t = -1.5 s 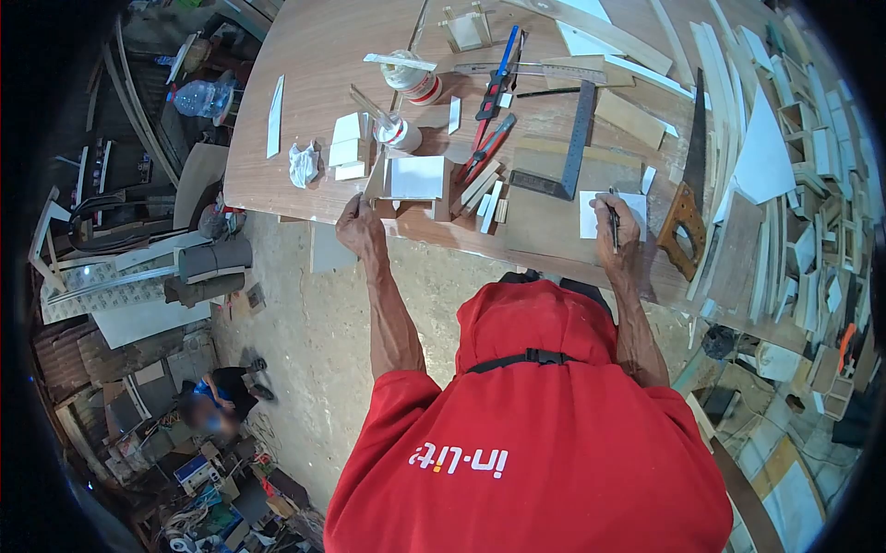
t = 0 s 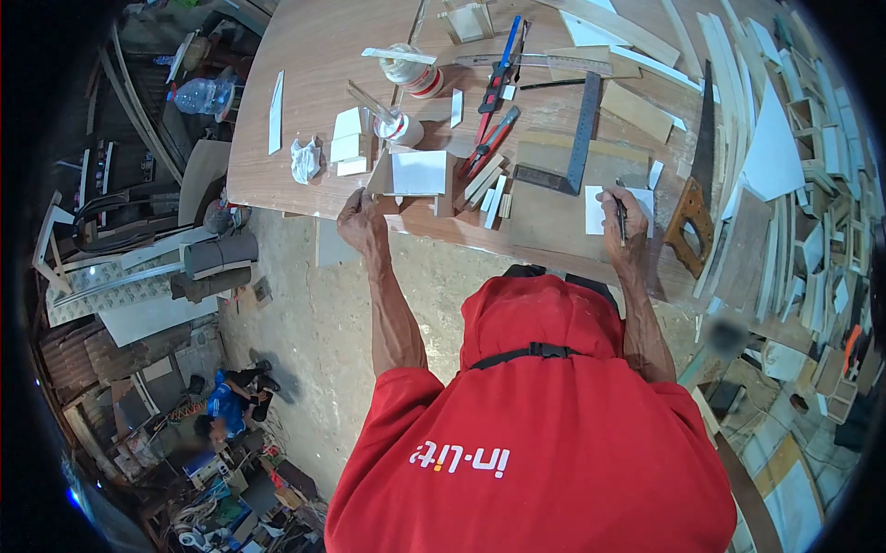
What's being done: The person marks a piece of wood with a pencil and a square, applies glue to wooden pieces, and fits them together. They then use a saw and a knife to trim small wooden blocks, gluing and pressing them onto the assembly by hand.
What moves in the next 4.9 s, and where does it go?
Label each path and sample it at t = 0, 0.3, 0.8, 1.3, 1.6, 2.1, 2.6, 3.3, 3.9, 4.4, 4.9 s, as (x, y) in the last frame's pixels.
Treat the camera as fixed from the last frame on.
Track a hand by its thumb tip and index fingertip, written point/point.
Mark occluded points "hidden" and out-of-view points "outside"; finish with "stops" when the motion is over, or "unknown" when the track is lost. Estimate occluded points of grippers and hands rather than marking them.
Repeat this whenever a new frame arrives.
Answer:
triangular plywood piece: (379, 174) (380, 174) (380, 175) (380, 174) (376, 173) (443, 156) (596, 176) (611, 192) (614, 188) stops
dark pencil: (620, 214) (620, 214) (620, 214) (621, 214) (620, 213) (629, 217) (657, 236) (639, 223) (630, 222) stops
metal try square: (579, 152) (579, 152) (579, 152) (579, 152) (579, 152) (579, 152) (579, 152) (579, 152) (579, 148) (593, 167) (600, 172)
left hand: (363, 193)/(363, 189) (365, 194)/(365, 189) (365, 193)/(364, 189) (364, 193)/(364, 188) (361, 193)/(362, 187) (416, 180)/(420, 174) (574, 181)/(575, 185) (590, 197)/(592, 207) (551, 190)/(563, 166) (563, 225)/(578, 203) (557, 232)/(579, 209)
right hand: (608, 196)/(606, 190) (609, 197)/(606, 190) (608, 196)/(605, 191) (609, 197)/(605, 190) (608, 196)/(605, 189) (621, 192)/(607, 191) (650, 210)/(642, 200) (628, 215)/(635, 194) (622, 218)/(623, 195) stops

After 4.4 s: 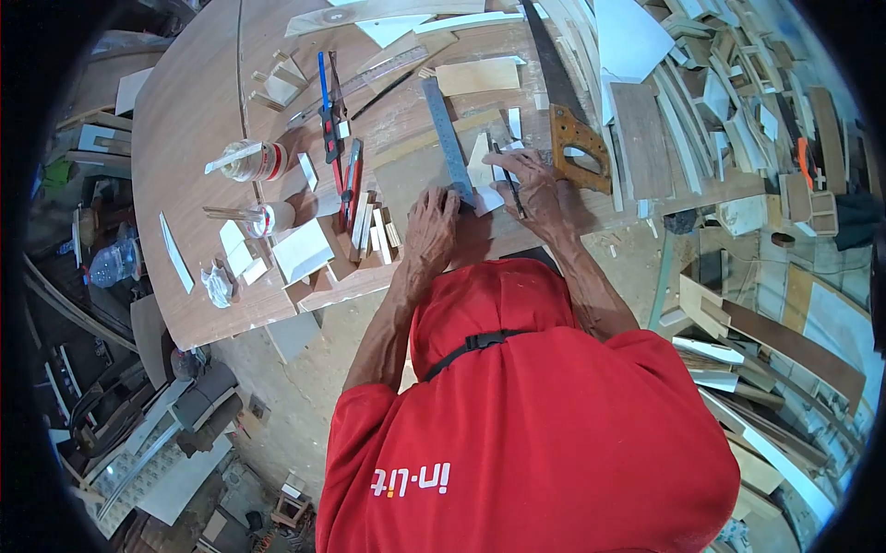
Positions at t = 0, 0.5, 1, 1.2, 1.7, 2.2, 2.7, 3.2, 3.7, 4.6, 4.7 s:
left hand: (453, 222)/(454, 194) (450, 231)/(456, 199) (447, 234)/(465, 193) (447, 234)/(468, 196) (450, 232)/(471, 196) stops

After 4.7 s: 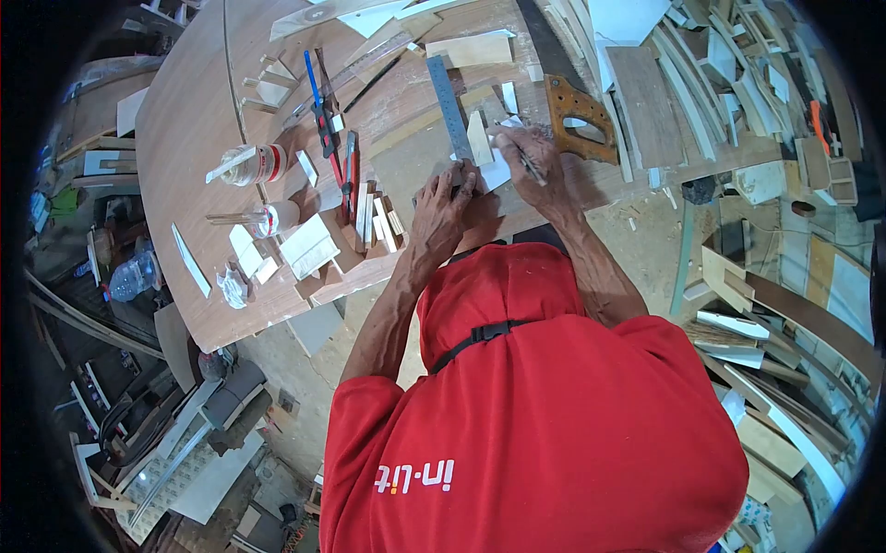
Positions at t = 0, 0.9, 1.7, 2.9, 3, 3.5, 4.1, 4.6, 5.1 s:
dark pencil: (523, 159) (506, 161) (504, 156) (501, 167) (501, 167) (506, 153) (501, 156) (498, 156) (518, 190)
right hand: (497, 148)/(495, 129) (487, 152)/(485, 142) (487, 158)/(481, 147) (488, 155)/(483, 139) (488, 155)/(482, 140) (488, 148)/(484, 142) (487, 149)/(486, 140) (484, 148)/(484, 141) (498, 181)/(496, 177)

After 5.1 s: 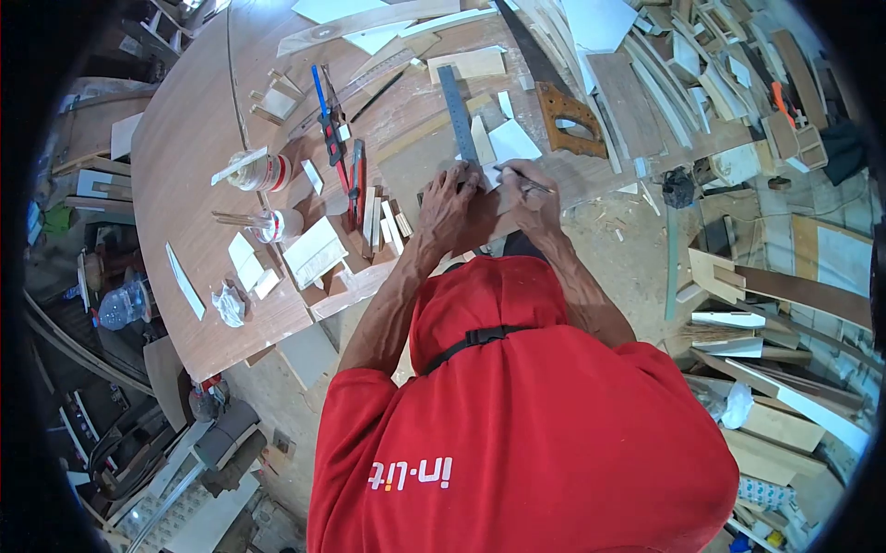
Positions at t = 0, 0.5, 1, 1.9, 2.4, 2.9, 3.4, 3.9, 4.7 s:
triangular plywood piece: (482, 142) (482, 142) (480, 141) (478, 149) (369, 187) (275, 284) (276, 288) (285, 280) (287, 280)
dark pencil: (523, 178) (533, 161) (521, 120) (502, 139) stops
metal try square: (462, 131) (438, 137) (423, 139) stops
left hand: (471, 213)/(475, 175) (449, 202)/(450, 174) (482, 172)/(468, 143) (478, 158)/(462, 138) (357, 203)/(355, 200) (267, 313)/(258, 306) (271, 312)/(265, 306) (281, 303)/(274, 301) (284, 304)/(275, 298)
right hand: (503, 174)/(501, 172) (519, 151)/(515, 143) (521, 145)/(505, 118) (489, 116)/(473, 111) (373, 150)/(367, 150) (313, 223)/(311, 218) (367, 215)/(362, 213) (388, 212)/(382, 211) (374, 226)/(373, 222)

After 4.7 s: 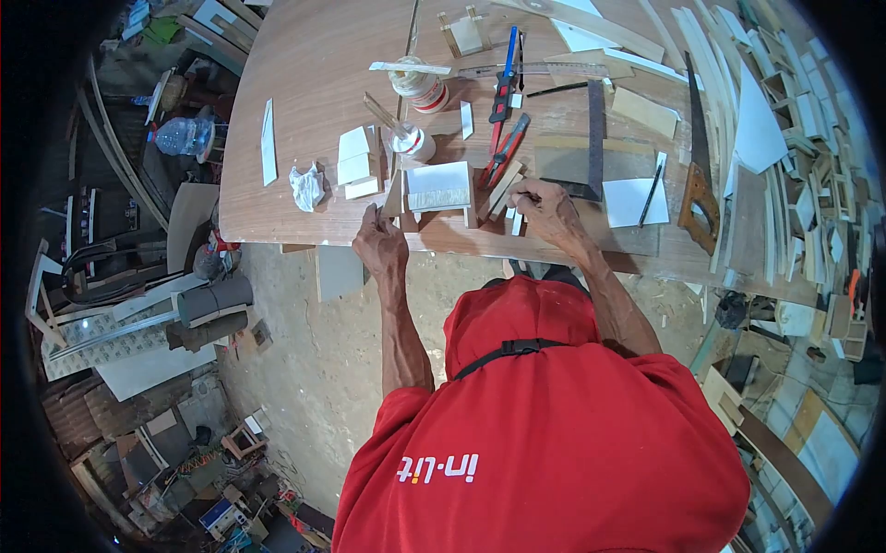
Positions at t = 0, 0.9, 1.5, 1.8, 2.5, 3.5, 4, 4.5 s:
small flat wooden strip: (439, 198) (439, 198) (439, 198) (439, 198) (428, 198) (425, 195) (446, 170) (500, 165)
right hand: (517, 199)/(513, 194) (517, 204)/(512, 198) (512, 201)/(508, 197) (470, 192)/(475, 180) (439, 206)/(442, 185) (439, 201)/(439, 190) (459, 184)/(467, 162) (510, 177)/(519, 165)

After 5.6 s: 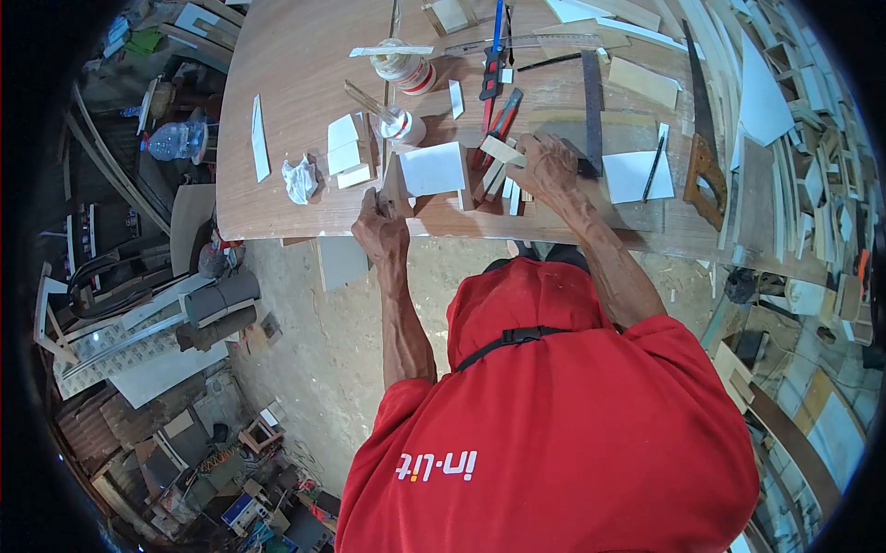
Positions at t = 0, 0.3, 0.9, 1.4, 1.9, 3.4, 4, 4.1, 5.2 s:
triangular plywood piece: (389, 181) (389, 182) (390, 181) (390, 180) (390, 182) (526, 152) stops
dark pencil: (653, 169) (653, 169) (653, 169) (653, 169) (653, 169) (653, 169) (658, 164) (659, 160) (677, 138)
white square board: (638, 177) (638, 177) (638, 177) (638, 177) (638, 177) (638, 177) (638, 177) (638, 177) (639, 131)
metal try square: (594, 126) (594, 126) (594, 126) (594, 126) (594, 126) (594, 126) (594, 126) (595, 124) (611, 79)
left hand: (386, 203)/(374, 190) (387, 201)/(375, 190) (387, 200)/(370, 189) (387, 201)/(368, 190) (388, 196)/(365, 186) (515, 168)/(502, 146) (566, 183)/(566, 172) (575, 186)/(574, 177) (623, 126)/(619, 124)
right hand: (514, 166)/(524, 152) (515, 166)/(524, 151) (515, 168)/(524, 152) (516, 171)/(523, 150) (516, 173)/(523, 150) (559, 182)/(572, 188) (653, 183)/(670, 182) (652, 180)/(667, 184) (678, 155)/(682, 155)

